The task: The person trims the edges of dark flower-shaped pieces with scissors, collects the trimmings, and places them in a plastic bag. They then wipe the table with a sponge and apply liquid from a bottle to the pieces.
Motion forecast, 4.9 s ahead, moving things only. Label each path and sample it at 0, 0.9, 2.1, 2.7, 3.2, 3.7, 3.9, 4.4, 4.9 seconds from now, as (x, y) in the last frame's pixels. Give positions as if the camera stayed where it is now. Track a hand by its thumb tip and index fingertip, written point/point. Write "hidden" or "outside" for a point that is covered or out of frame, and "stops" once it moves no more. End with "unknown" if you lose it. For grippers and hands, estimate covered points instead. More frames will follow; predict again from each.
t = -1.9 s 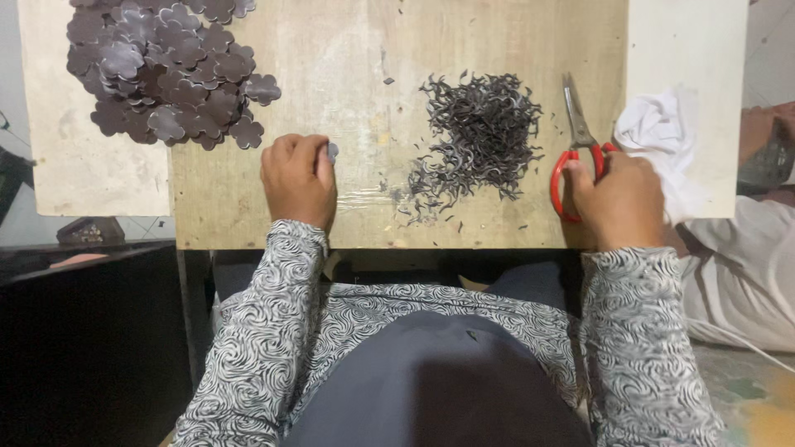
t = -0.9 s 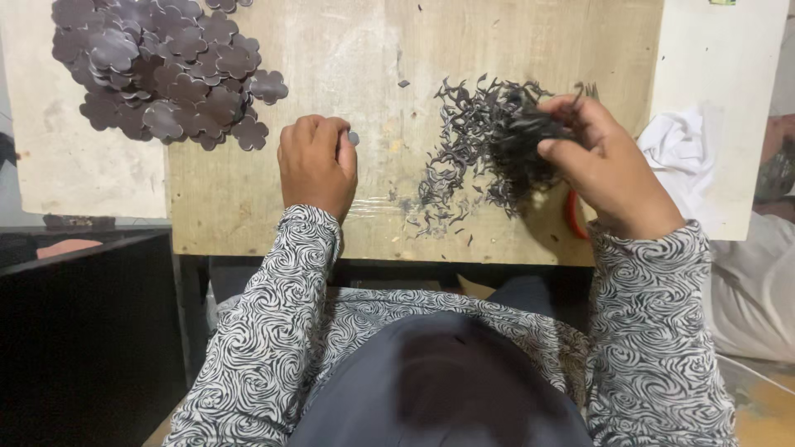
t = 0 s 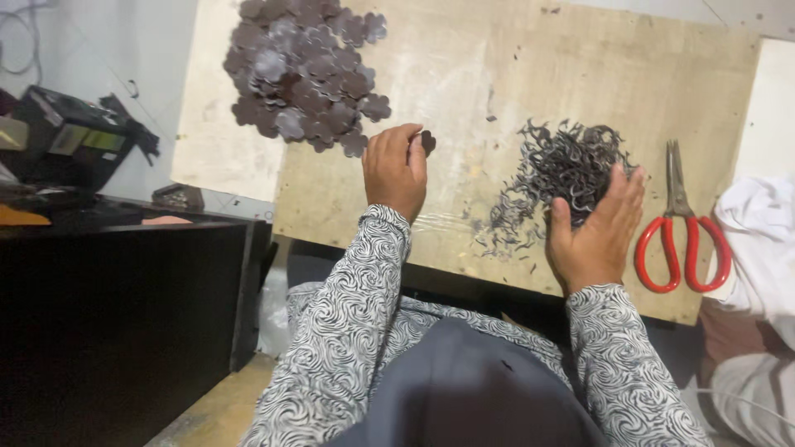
bunch of dark trimmings: (569, 171) (559, 171) (541, 174) (537, 181) (541, 162) (545, 166) (534, 181) (537, 180) (541, 174)
left hand: (415, 141)/(414, 130) (536, 266)/(501, 152) (541, 247)/(520, 147) (512, 278)/(495, 158) (543, 224)/(537, 117) (551, 256)/(541, 133) (561, 245)/(535, 123) (540, 208)/(543, 142) (542, 214)/(542, 133)
right hand: (556, 200)/(622, 164) (568, 168)/(637, 135) (547, 203)/(599, 167) (523, 234)/(592, 184) (527, 179)/(572, 134) (538, 150)/(582, 106) (531, 150)/(542, 125) (535, 176)/(547, 153) (526, 176)/(567, 148)

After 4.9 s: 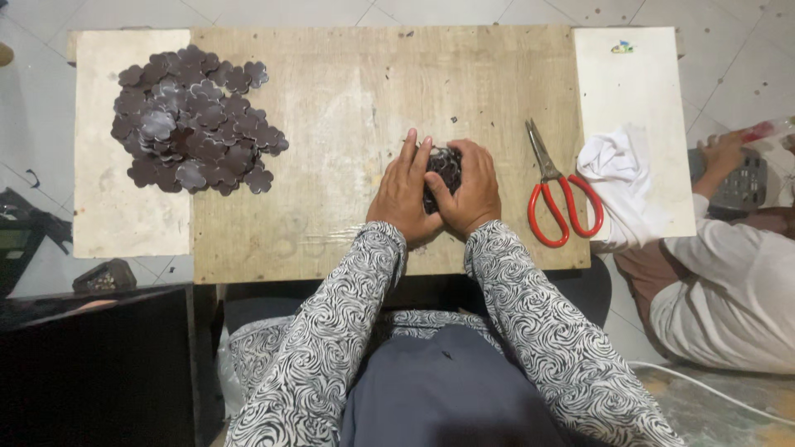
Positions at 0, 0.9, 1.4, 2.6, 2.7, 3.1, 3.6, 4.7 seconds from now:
white cloth: (615, 179) (615, 179) (613, 167) (635, 173) stops
left hand: (447, 205)/(425, 135) (452, 207)/(422, 137) (452, 208)/(424, 142) (272, 175)/(228, 149) (277, 179)/(220, 158) (412, 255)/(353, 168) (459, 238)/(417, 136) (461, 199)/(407, 145)
right hand: (423, 175)/(451, 144) (461, 171)/(480, 152) (608, 196)/(620, 186) (471, 201)/(500, 171) (474, 195)/(501, 167) (503, 195)/(541, 169) (527, 196)/(568, 171) (429, 189)/(429, 156)

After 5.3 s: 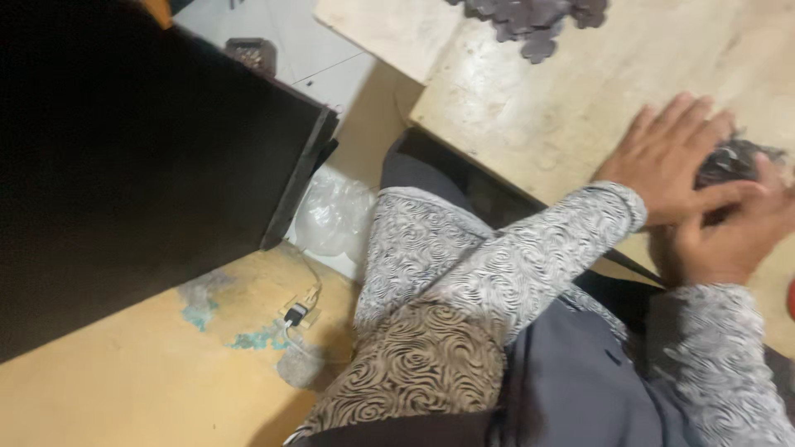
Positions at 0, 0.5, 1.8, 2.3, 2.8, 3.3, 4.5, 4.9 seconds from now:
bunch of dark trimmings: (735, 168) (710, 163) (703, 159) (705, 160) (709, 159) (701, 170) (717, 182) (717, 182)
clear plastic bag: (333, 214) (333, 214) (333, 214) (333, 214) (333, 214) (333, 214) (333, 214) (318, 251)
left hand: (744, 195)/(727, 104) (733, 198)/(715, 105) (733, 194)/(717, 101) (731, 197)/(717, 105) (727, 193)/(720, 106) (622, 237)/(652, 195) (390, 260)/(362, 242) (347, 239)/(310, 246)
right hand: (693, 187)/(761, 156) (676, 171)/(725, 134) (677, 168)/(731, 143) (674, 168)/(735, 139) (676, 171)/(733, 142) (658, 180)/(745, 146) (519, 197)/(560, 137) (518, 198)/(560, 140)

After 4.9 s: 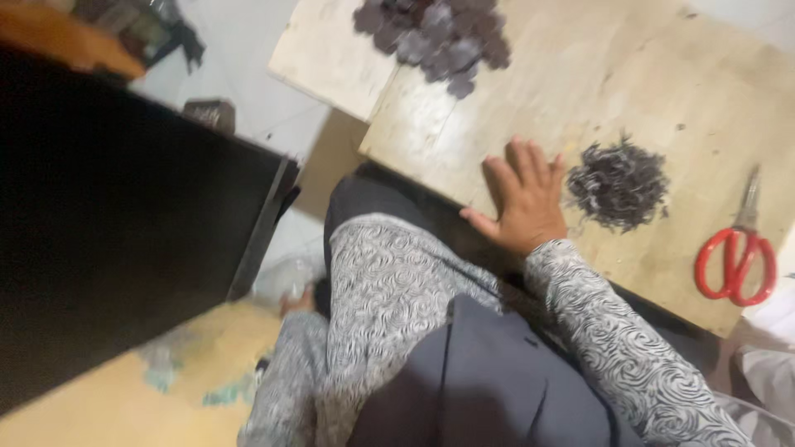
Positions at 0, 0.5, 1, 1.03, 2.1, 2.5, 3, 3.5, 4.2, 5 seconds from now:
bunch of dark trimmings: (617, 184) (617, 184) (617, 184) (617, 184) (617, 184) (617, 184) (613, 168) (589, 180) (657, 167) outside
clear plastic bag: (286, 279) (295, 282) (269, 275) (269, 275) (596, 232) (645, 260) (679, 224) outside outside outside
left hand: (315, 270)/(278, 282) (313, 269)/(303, 286) (291, 269)/(294, 283) (288, 266)/(292, 281) (479, 285)/(475, 277) (488, 234)/(463, 210) (437, 246)/(429, 247) (475, 290)/(468, 278) (511, 275)/(503, 202) (533, 259)/(524, 169)
right hand: (465, 213)/(492, 161) (462, 216)/(487, 161) (467, 216)/(492, 161) (467, 216)/(492, 161) (519, 222)/(508, 199) (540, 235)/(505, 222) (578, 175)/(644, 139) (592, 163)/(601, 159) (735, 117)/(694, 139) outside

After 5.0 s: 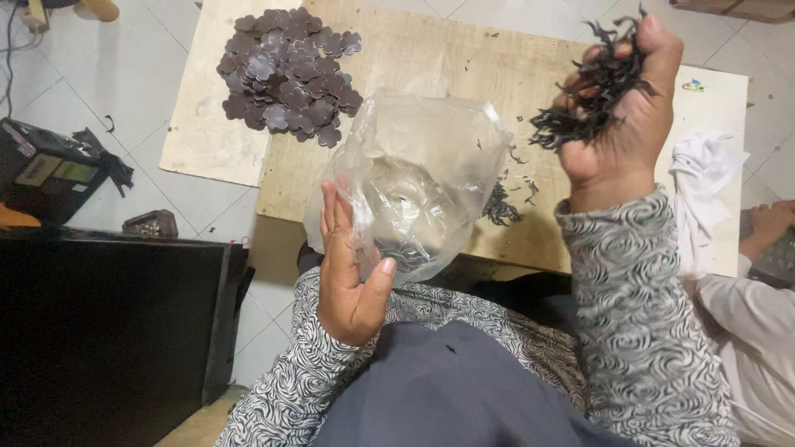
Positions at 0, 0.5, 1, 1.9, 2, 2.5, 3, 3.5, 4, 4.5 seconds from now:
bunch of dark trimmings: (596, 89) (376, 208) (369, 196) (304, 291) (313, 285) (392, 320) (333, 250) (371, 161) (383, 155) (346, 164)
clear plastic bag: (410, 189) (380, 196) (355, 184) (306, 293) (307, 293) (377, 325) (325, 245) (398, 135) (369, 134) (358, 140)
left hand: (387, 261)/(349, 190) (360, 247)/(313, 185) (258, 244)/(213, 197) (210, 362)/(203, 364) (222, 364)/(212, 362) (275, 377)/(258, 340) (250, 214)/(217, 136) (335, 169)/(339, 75) (376, 175)/(340, 93) (313, 180)/(250, 104)
right hand: (659, 20)/(635, 60) (416, 131)/(395, 135) (461, 220)/(524, 165) (454, 189)/(476, 150) (494, 147)/(535, 123) (432, 190)/(426, 168) (428, 202)/(439, 196) (507, 127)/(500, 144) (380, 54)/(379, 78) (512, 172)/(531, 156)

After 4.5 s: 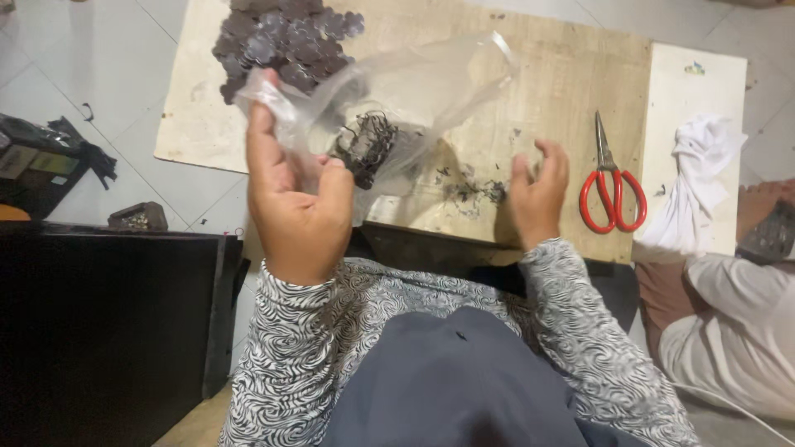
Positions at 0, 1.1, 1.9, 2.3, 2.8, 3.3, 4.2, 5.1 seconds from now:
bunch of dark trimmings: (366, 148) (390, 154) (393, 154) (404, 152) (387, 157) (395, 155) (407, 157) hidden
clear plastic bag: (379, 122) (400, 124) (409, 126) (413, 127) (395, 136) (404, 135) (416, 136) (221, 296)
left hand: (331, 165)/(266, 83) (341, 172)/(272, 96) (370, 203)/(313, 120) (389, 205)/(337, 121) (368, 205)/(310, 127) (376, 203)/(320, 131) (404, 217)/(350, 143) (173, 312)/(109, 293)
right hand: (520, 157)/(538, 141) (467, 213)/(460, 186) (481, 199)/(481, 195) (507, 104)/(505, 94) (500, 151)/(494, 142) (485, 232)/(482, 222) (448, 158)/(438, 149) (498, 192)/(511, 176)

